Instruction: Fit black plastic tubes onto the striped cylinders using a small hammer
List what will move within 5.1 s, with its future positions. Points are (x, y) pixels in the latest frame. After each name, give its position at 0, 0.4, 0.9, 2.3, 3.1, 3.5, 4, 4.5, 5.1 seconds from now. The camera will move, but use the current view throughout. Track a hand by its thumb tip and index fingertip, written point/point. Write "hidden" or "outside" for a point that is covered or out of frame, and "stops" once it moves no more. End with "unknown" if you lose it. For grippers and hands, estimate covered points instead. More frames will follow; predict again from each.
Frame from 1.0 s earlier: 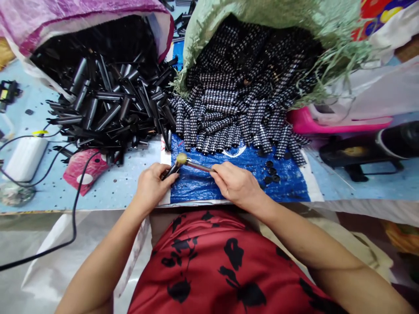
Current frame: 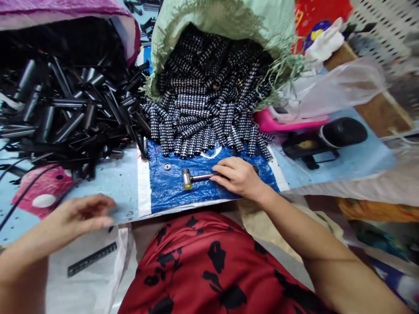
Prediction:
small hammer: (221, 175) (220, 175) (220, 175) (220, 175) (221, 176) (224, 175) (221, 176) (189, 198) (215, 174)
black plastic tube: hidden hidden (114, 152) (175, 185) (153, 181) (172, 188) (151, 183) (154, 186) (102, 274)
striped cylinder: hidden hidden (209, 150) (181, 189) (158, 184) (177, 188) (154, 184) (156, 188) (103, 277)
left hand: (110, 218)/(107, 203) (138, 143)/(135, 145) (114, 156)/(107, 154) (173, 176)/(181, 182) (158, 177)/(154, 174) (175, 178)/(176, 175) (160, 185)/(154, 181) (165, 189)/(152, 184) (118, 171)/(119, 177)
right hand: (213, 176)/(214, 169) (216, 142)/(210, 140) (211, 151)/(203, 148) (179, 215)/(189, 175) (207, 189)/(209, 167) (174, 210)/(178, 183) (212, 177)/(211, 172) (181, 201)/(177, 192) (208, 164)/(207, 157)

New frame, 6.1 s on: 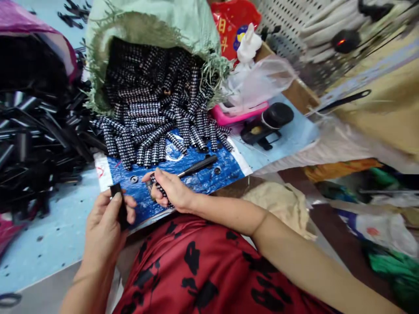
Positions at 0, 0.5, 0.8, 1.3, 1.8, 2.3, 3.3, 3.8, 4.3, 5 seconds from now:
small hammer: (187, 172) (187, 172) (187, 172) (187, 172) (187, 172) (165, 187) (258, 176) (220, 167) (212, 172) (212, 172)
black plastic tube: (119, 205) (135, 204) (133, 202) (137, 210) (135, 211) (125, 207) hidden hidden hidden hidden
striped cylinder: (160, 189) (148, 194) (146, 206) (145, 209) (143, 209) (129, 208) hidden hidden hidden hidden
striped cylinder: (177, 143) (177, 143) (177, 143) (177, 143) (177, 143) (177, 143) (177, 143) (177, 143) (173, 157) (166, 186)
left hand: (127, 192)/(121, 190) (154, 198)/(151, 200) (127, 195)/(145, 196) (139, 200)/(148, 195) (138, 203)/(139, 197) (136, 205)/(126, 203) unknown
right hand: (155, 167)/(146, 181) (150, 228)/(143, 167) (152, 232)/(140, 186) (150, 237)/(136, 192) (156, 234)/(143, 184) (150, 191)/(153, 188) (237, 174)/(240, 171) (208, 173)/(209, 168) (182, 151)/(171, 153) (165, 162)/(160, 175)

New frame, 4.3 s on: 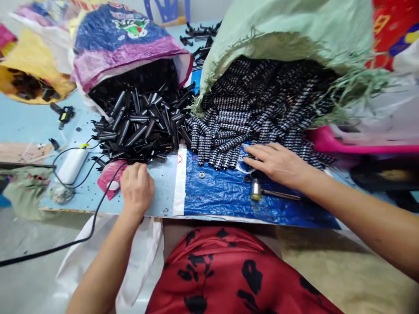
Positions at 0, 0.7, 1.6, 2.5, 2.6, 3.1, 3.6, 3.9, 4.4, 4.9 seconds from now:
small hammer: (291, 197) (291, 197) (291, 197) (291, 197) (306, 201) (251, 196) (222, 215) (253, 204) (267, 193) (267, 193)
black plastic tube: hidden (172, 176) (201, 188) (209, 195) (198, 188) (196, 190) (196, 191) (176, 198) hidden hidden
striped cylinder: (250, 167) (244, 191) (210, 191) (212, 199) (201, 190) (197, 192) (197, 194) (177, 200) hidden hidden
black plastic tube: hidden (160, 158) (160, 158) (160, 158) (160, 158) (160, 158) (160, 158) (160, 158) (162, 159) (165, 173)
left hand: (150, 173)/(150, 165) (164, 184)/(165, 185) (218, 192)/(212, 188) (213, 193)/(212, 188) (205, 191)/(202, 185) (204, 192)/(194, 190) (206, 194)/(194, 188) (180, 202)/(170, 201) (162, 162)/(163, 158) (165, 177)/(162, 172)
right hand: (256, 161)/(243, 160) (248, 169)/(232, 178) (217, 198)/(213, 165) (226, 222)/(236, 187) (252, 203)/(257, 182) (230, 191)/(230, 191) (207, 218)/(206, 211) (235, 206)/(232, 200) (245, 174)/(238, 166) (244, 159)/(247, 147)

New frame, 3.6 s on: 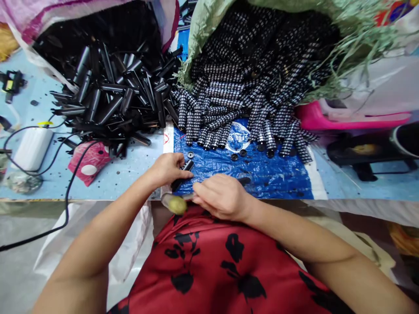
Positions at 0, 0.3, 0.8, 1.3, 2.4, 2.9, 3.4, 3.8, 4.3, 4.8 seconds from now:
small hammer: (209, 194) (240, 181) (253, 170) (253, 170) (253, 170) (253, 170) (253, 170) (244, 170) (215, 192) (248, 169)
black plastic tube: (183, 173) (161, 181) hidden hidden hidden hidden hidden hidden hidden hidden
striped cylinder: (184, 175) (163, 183) hidden hidden hidden hidden hidden hidden hidden hidden
black plastic tube: (141, 138) (141, 138) (143, 139) (148, 155) (206, 163) (212, 168) (203, 173) (183, 169) (184, 171) (123, 216)
striped cylinder: hidden hidden hidden (233, 131) (222, 152) (216, 173) (207, 176) (184, 172) (185, 174) (125, 219)
left hand: (193, 175)/(180, 169) (166, 184)/(155, 183) (144, 142)/(145, 139) (148, 159)/(145, 155) (223, 166)/(218, 165) (213, 159)/(215, 165) (206, 170)/(203, 165) (188, 173)/(183, 168) (192, 177)/(180, 171) (150, 174)/(147, 172)
right hand: (194, 197)/(193, 191) (222, 184)/(220, 178) (233, 152)/(226, 145) (232, 137)/(236, 124) (224, 178)/(226, 131) (209, 195)/(232, 160) (217, 198)/(229, 157) (239, 172)/(235, 164) (211, 191)/(207, 186) (236, 169)/(235, 162)

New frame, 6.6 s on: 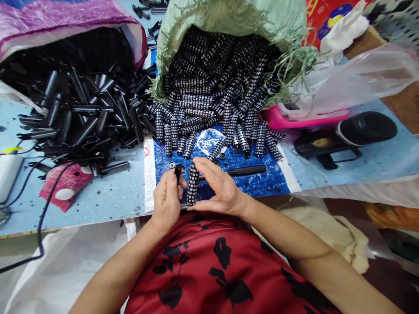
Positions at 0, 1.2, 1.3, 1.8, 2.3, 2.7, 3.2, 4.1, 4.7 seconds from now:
small hammer: (229, 173) (230, 180) (222, 179) (186, 200) (238, 177) (235, 177) stops
black plastic tube: (177, 179) (161, 182) (162, 181) (160, 184) (108, 242) hidden hidden hidden hidden
striped cylinder: (192, 184) (163, 184) (163, 183) (163, 185) (110, 245) hidden hidden hidden hidden
black plastic tube: (115, 167) (115, 167) (115, 167) (115, 167) (115, 167) (116, 168) (135, 163) (181, 177) (179, 182)
striped cylinder: (218, 149) (218, 149) (218, 149) (218, 149) (218, 149) (213, 155) (207, 150) (190, 172) (185, 185)
left hand: (178, 174)/(187, 176) (167, 184)/(161, 181) (168, 184)/(162, 182) (171, 186)/(158, 183) (118, 205)/(113, 203) (115, 171)/(117, 174) (134, 164)/(131, 160) (197, 177)/(192, 176) (179, 177)/(183, 173)
right hand: (190, 209)/(197, 167) (220, 181)/(218, 177) (212, 180)/(206, 174) (177, 208)/(177, 203) (228, 181)/(225, 176) (211, 160)/(203, 156) (206, 157)/(203, 153) (198, 171)/(187, 151) (183, 207)/(189, 169)

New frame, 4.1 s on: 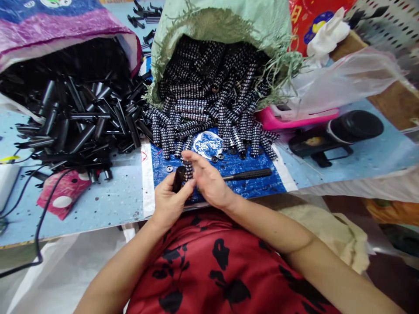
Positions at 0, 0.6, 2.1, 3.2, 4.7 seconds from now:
small hammer: (233, 177) (233, 177) (190, 197) (218, 174) (218, 174)
black plastic tube: (179, 180) (177, 185) (160, 185) hidden hidden
striped cylinder: (188, 174) (182, 188) (163, 187) hidden hidden
black plastic tube: hidden hidden hidden (121, 182) (175, 190)
striped cylinder: hidden hidden hidden (188, 155) (180, 195)
left hand: (195, 180)/(190, 178) (176, 180)/(181, 176) (170, 186)/(158, 183) (119, 185)/(115, 188) (173, 181)/(180, 179)
right hand: (195, 174)/(184, 155) (182, 210)/(186, 172) (173, 207)/(173, 203) (187, 163)/(186, 158) (182, 218)/(184, 183)

